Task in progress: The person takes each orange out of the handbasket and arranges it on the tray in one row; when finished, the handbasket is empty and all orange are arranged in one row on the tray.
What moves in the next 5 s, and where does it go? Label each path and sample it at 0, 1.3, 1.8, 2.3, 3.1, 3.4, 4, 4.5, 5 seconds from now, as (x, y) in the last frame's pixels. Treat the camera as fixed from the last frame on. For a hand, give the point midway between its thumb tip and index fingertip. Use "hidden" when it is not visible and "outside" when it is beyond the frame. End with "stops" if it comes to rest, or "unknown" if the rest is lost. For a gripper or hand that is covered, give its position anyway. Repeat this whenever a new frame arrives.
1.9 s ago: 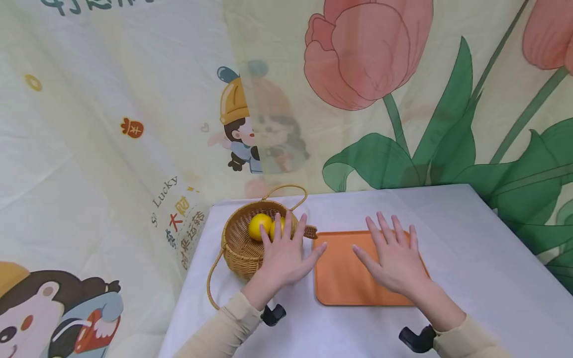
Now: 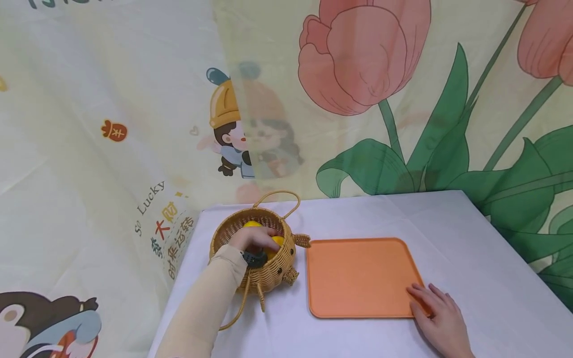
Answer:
yellow orange: (252, 229) hidden (263, 211) (359, 242) (375, 241) stops
left hand: (281, 246) (273, 246) (266, 212) (362, 243) (376, 240) (377, 240) (375, 235) (319, 204) (271, 205)

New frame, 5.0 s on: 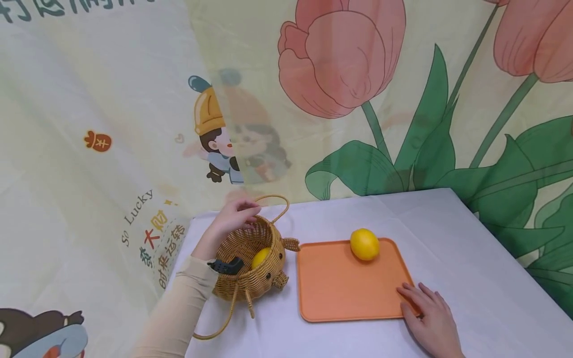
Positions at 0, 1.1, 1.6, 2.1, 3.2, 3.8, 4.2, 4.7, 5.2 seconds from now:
yellow orange: (261, 260) (261, 260) (261, 260) (261, 260) (256, 252) (252, 245) (251, 245) stops
left hand: (258, 209) (256, 237) (264, 243) (267, 247) (268, 241) (260, 231) (261, 233) stops

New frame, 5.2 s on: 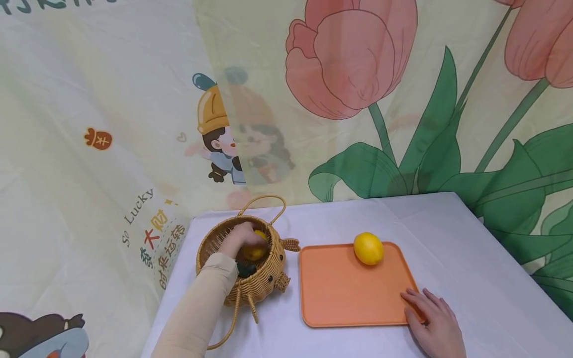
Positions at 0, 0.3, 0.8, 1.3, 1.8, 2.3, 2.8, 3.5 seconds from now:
yellow orange: (254, 246) (254, 243) (261, 221) (326, 242) (335, 247) (332, 247) (331, 247) (328, 251)
left hand: (264, 238) (263, 236) (265, 216) (330, 240) (340, 242) (336, 241) (334, 240) (336, 245)

